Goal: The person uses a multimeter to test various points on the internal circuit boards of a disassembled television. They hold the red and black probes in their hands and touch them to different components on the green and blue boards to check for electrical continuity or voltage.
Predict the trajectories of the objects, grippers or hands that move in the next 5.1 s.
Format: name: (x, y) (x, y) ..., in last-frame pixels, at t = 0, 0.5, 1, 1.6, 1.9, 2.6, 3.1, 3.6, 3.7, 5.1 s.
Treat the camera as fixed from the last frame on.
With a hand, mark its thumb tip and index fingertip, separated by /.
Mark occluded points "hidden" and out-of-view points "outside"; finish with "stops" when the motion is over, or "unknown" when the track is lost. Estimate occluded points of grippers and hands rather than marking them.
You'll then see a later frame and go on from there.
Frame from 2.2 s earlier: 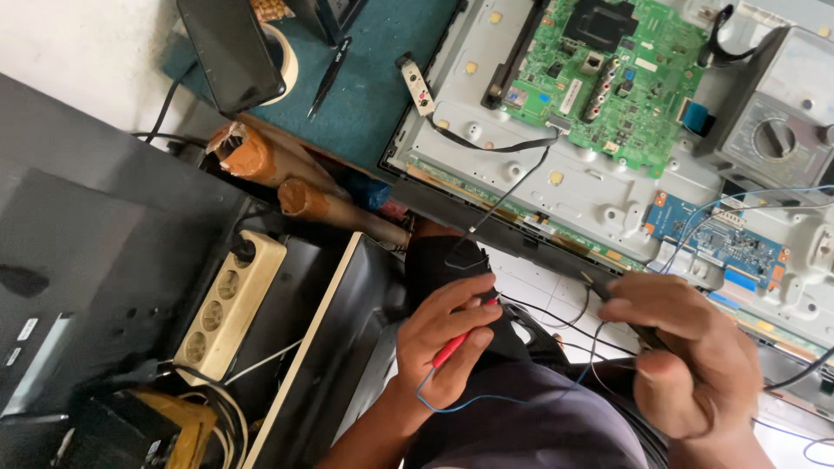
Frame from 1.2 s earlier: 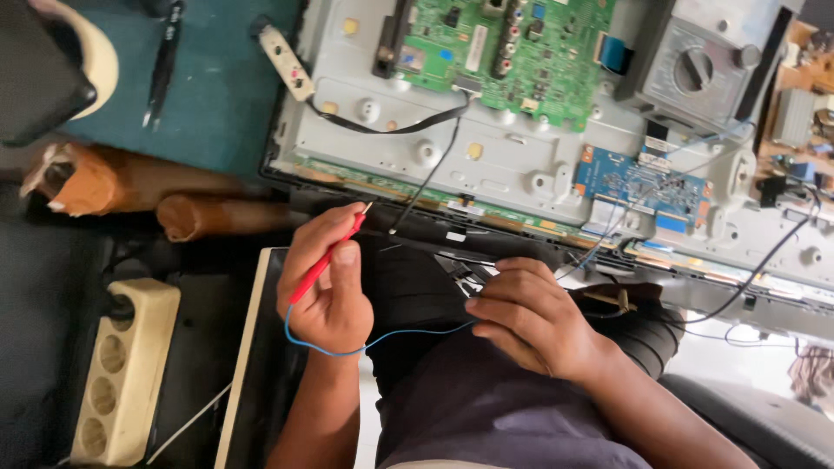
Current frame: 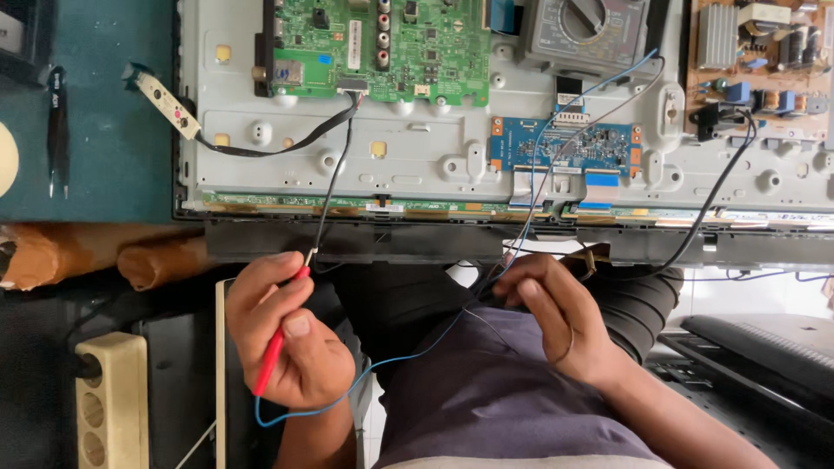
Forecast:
red multimeter probe: (280, 334) (468, 308) (438, 301) (227, 418) (202, 364) (184, 370) (237, 343) (211, 316) (217, 298) (204, 294)
black multimeter probe: (503, 276) hidden hidden hidden (501, 378) (364, 305) (379, 265) (375, 268) (372, 278) (282, 237)
left hand: (295, 325)/(309, 294) (451, 307)/(475, 263) (442, 304)/(465, 266) (248, 399)/(277, 337) (213, 367)/(226, 315) (180, 376)/(248, 356) (238, 348)/(291, 319) (230, 308)/(230, 285) (243, 280)/(227, 270) (217, 271)/(205, 269)
right hand: (528, 295)/(498, 287) (528, 324)/(502, 321) (456, 315)/(452, 292) (496, 401)/(460, 373) (558, 453)/(480, 350) (337, 316)/(338, 291) (354, 264)/(355, 247) (355, 268)/(359, 251) (352, 276)/(352, 258) (266, 243)/(259, 226)

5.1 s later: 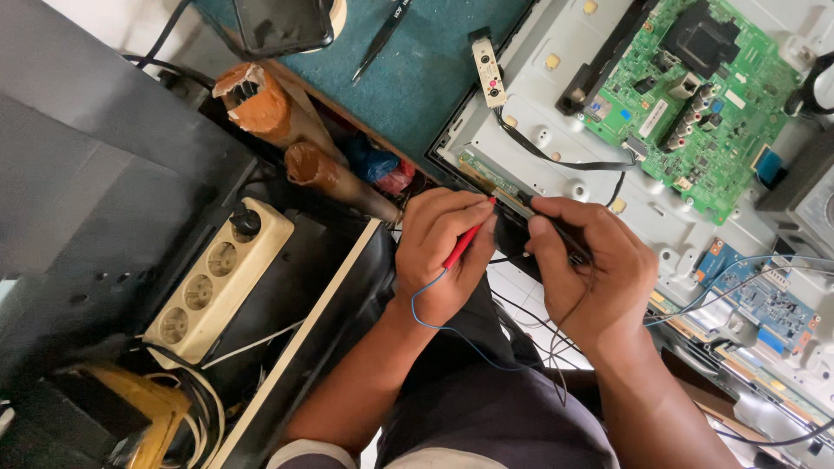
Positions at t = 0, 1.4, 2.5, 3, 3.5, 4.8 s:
red multimeter probe: (468, 236) (484, 231) (469, 229) (467, 231) (469, 229) (479, 228)
left hand: (491, 225)/(490, 219) (503, 221)/(502, 214) (500, 216)/(496, 211) (502, 219)/(498, 213) (503, 220)/(500, 211) (506, 218)/(507, 211)

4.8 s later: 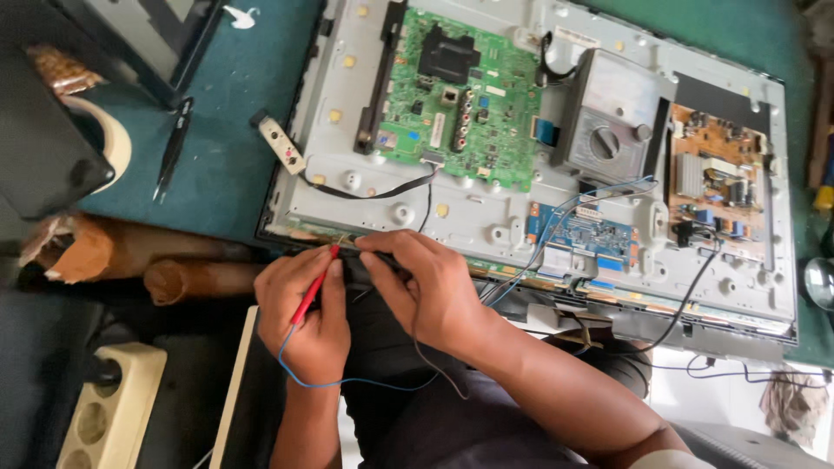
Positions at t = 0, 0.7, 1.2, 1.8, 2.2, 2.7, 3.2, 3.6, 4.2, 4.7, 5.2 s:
red multimeter probe: (313, 288) (300, 290) (302, 287) (314, 278) (315, 279) (316, 285) (496, 406) (601, 429) (637, 431) (630, 423) (634, 417)
black multimeter probe: (387, 262) (383, 267) (382, 265) (393, 260) (391, 258) (414, 290) (570, 357) (613, 387) (651, 396) (648, 392) (651, 389)
left hand: (335, 269)/(331, 264) (326, 268)/(318, 265) (330, 266)/(321, 261) (338, 259)/(333, 256) (334, 263)/(332, 256) (335, 272)/(327, 263) (513, 395)/(506, 385) (617, 428)/(619, 414) (562, 250)/(567, 269) (545, 235)/(555, 265) (546, 241)/(557, 269)
right hand: (369, 266)/(363, 253) (366, 272)/(359, 259) (365, 265)/(356, 255) (365, 265)/(360, 252) (377, 268)/(369, 253) (399, 298)/(386, 274) (542, 403)/(569, 381) (618, 428)/(607, 407) (649, 430)/(645, 417) (643, 425)/(641, 412) (647, 423)/(645, 410)

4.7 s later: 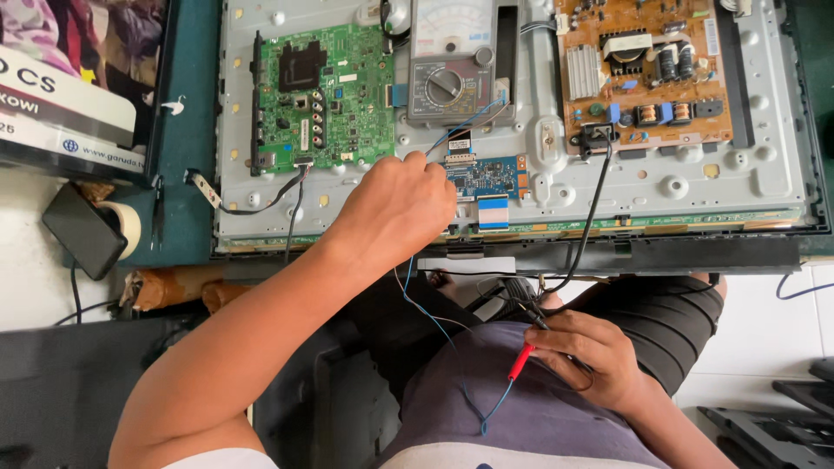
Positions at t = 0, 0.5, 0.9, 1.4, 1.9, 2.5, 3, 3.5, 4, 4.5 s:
red multimeter probe: (523, 358) (535, 352) (536, 351) (540, 347) (545, 345) (540, 352) (400, 378) (186, 329) (213, 309) (213, 308)
black multimeter probe: (545, 326) (557, 322) (559, 322) (557, 320) (562, 318) (561, 320) (453, 343) (266, 272) (267, 257) (261, 262)
left hand: (402, 196)/(419, 221) (404, 201)/(420, 224) (411, 200)/(420, 212) (449, 226)/(403, 229) (450, 218)/(405, 229) (461, 225)/(408, 227) (393, 371)/(384, 359) (198, 312)/(183, 310) (223, 291)/(209, 297) (217, 289)/(212, 290)
right hand: (539, 359)/(534, 347) (552, 358)/(546, 344) (554, 359)/(548, 345) (554, 354)/(549, 340) (558, 352)/(555, 338) (554, 358)/(549, 343) (433, 353)/(433, 338) (252, 279)/(261, 262) (254, 260)/(259, 248) (258, 267)/(249, 259)

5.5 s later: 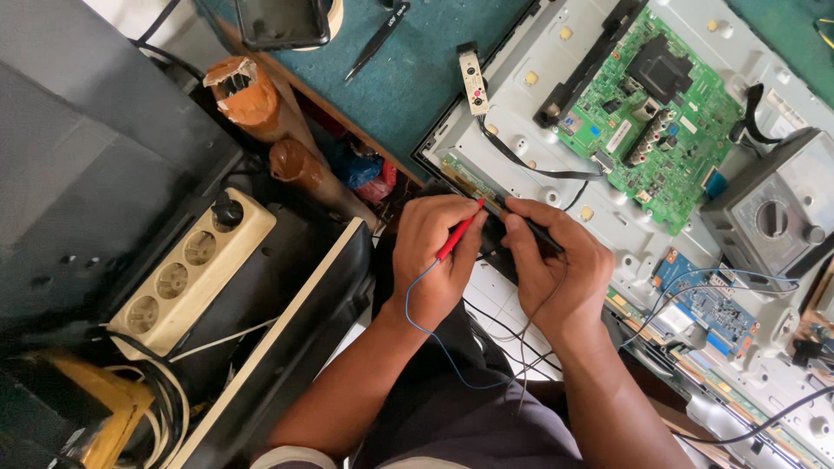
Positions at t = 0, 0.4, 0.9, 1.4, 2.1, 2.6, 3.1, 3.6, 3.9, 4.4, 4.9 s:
red multimeter probe: (459, 232) (472, 232) (474, 230) (476, 230) (455, 221) (460, 221) (462, 221) (466, 219) (467, 218) (464, 221) (488, 334)
black multimeter probe: (537, 232) (547, 233) (552, 234) (551, 231) (541, 232) (541, 231) (538, 230) (553, 232) (546, 230) (552, 234) (640, 422)
left hand: (485, 220)/(480, 217) (498, 219)/(492, 216) (494, 219)/(492, 214) (494, 221)/(491, 215) (485, 210)/(474, 207) (491, 211)/(482, 207) (492, 210)/(483, 209) (493, 210)/(485, 210) (491, 212)/(485, 208) (486, 218)/(481, 212) (519, 338)/(512, 329)
right hand: (518, 225)/(512, 210) (526, 226)/(525, 210) (533, 230)/(527, 210) (534, 231)/(526, 210) (519, 226)/(518, 212) (522, 225)/(520, 209) (518, 228)/(515, 213) (536, 223)/(532, 205) (531, 233)/(527, 211) (535, 237)/(531, 218) (605, 410)/(627, 390)

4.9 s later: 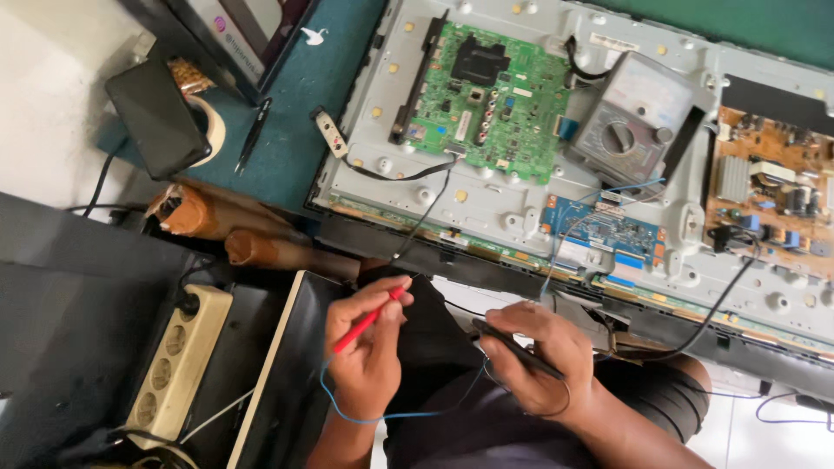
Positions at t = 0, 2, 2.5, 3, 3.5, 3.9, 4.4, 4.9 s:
red multimeter probe: (366, 322) (505, 345) (476, 331) (484, 359) (466, 348) (474, 340) stops
black multimeter probe: (519, 350) hidden (552, 371) (574, 408) (562, 401) (567, 393) (562, 387) (562, 384)
left hand: (394, 316)/(388, 311) (543, 359)/(531, 351) (526, 348)/(502, 340) (537, 374)/(511, 365) (519, 365)/(494, 355) (524, 358)/(501, 349) (523, 352)/(497, 345) (528, 350)/(503, 342)
right hand: (490, 351)/(499, 327) (617, 414)/(629, 384) (717, 361)/(724, 350) (700, 153)/(725, 111) (695, 155)/(696, 118) (698, 138)/(691, 137) (664, 146)/(669, 144) (668, 146)/(664, 139)

